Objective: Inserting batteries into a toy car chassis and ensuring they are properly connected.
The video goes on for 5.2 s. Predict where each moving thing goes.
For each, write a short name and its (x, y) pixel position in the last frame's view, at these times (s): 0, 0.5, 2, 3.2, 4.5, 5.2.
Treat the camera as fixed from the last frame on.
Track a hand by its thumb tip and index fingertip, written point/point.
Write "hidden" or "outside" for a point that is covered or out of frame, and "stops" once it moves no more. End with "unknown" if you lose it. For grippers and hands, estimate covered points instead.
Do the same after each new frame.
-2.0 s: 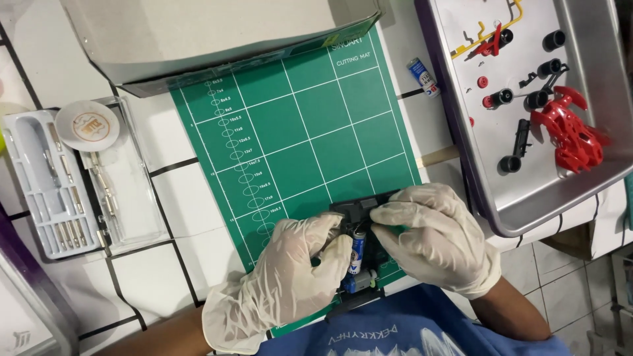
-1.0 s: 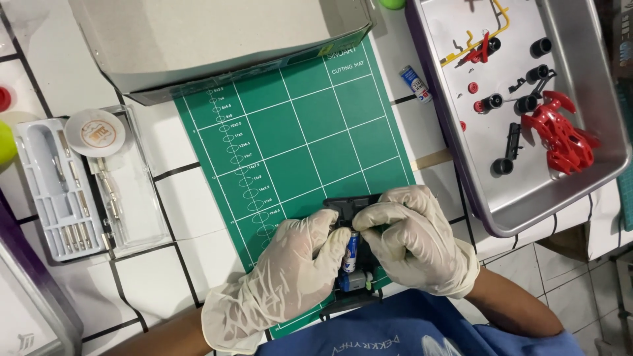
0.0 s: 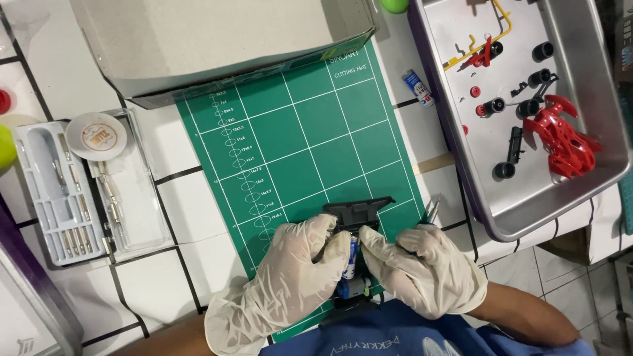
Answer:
black toy car chassis: (354, 253) (352, 259) (359, 265) (367, 254) (364, 244) (361, 243)
blue and white AA battery: (350, 256) (348, 265) (354, 264) (364, 254) (362, 260) (429, 188)
left hand: (342, 236)/(324, 256) (335, 238)/(306, 257) (343, 243)/(339, 254) (345, 241)/(359, 216) (347, 234)/(341, 220) (343, 231)/(341, 219)
right hand: (366, 236)/(399, 269) (368, 241)/(386, 258) (352, 236)/(355, 222) (393, 226)/(397, 229) (357, 260)/(365, 249) (419, 182)/(420, 167)

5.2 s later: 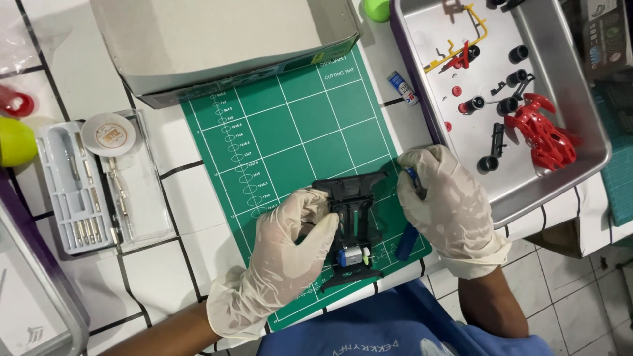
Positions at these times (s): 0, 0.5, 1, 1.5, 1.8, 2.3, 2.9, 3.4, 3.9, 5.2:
blue and white AA battery: (414, 179) (413, 175) (412, 180) (412, 180) (412, 180) (412, 180) (415, 180) (412, 208) (347, 236) (345, 241)
left hand: (333, 217)/(332, 207) (334, 216)/(331, 202) (334, 218)/(334, 199) (337, 219)/(333, 221) (333, 218)/(323, 230) (337, 219)/(326, 224) (339, 215)/(331, 222) (336, 214)/(326, 225) (338, 214)/(329, 220) (334, 215)/(325, 218)
right hand: (405, 174)/(405, 161) (402, 190)/(395, 183) (358, 215)/(353, 200) (359, 228)/(362, 203) (364, 223)/(352, 210) (359, 214)/(358, 205) (401, 191)/(410, 158) (419, 214)/(424, 189) (364, 259)/(355, 245) (363, 284)/(351, 256)

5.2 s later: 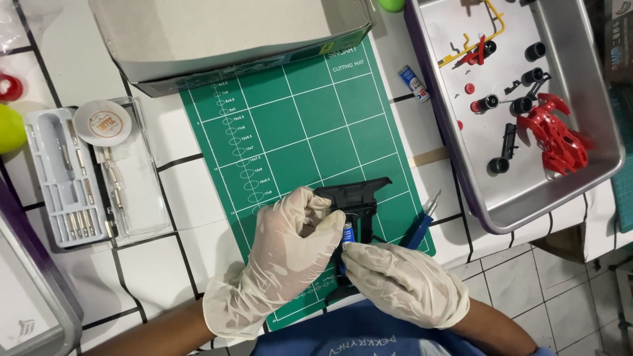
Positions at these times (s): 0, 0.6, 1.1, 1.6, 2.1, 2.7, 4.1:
left hand: (339, 214)/(329, 217) (340, 214)/(328, 218) (338, 213)/(321, 221) (336, 213)/(318, 225) (337, 214)/(311, 227) (336, 213)/(313, 225) (344, 216)/(336, 218)
right hand: (365, 285)/(354, 256) (378, 282)/(366, 252) (352, 270)/(351, 253) (388, 258)/(361, 239) (356, 259)/(349, 241) (358, 264)/(349, 239) (368, 275)/(352, 245)

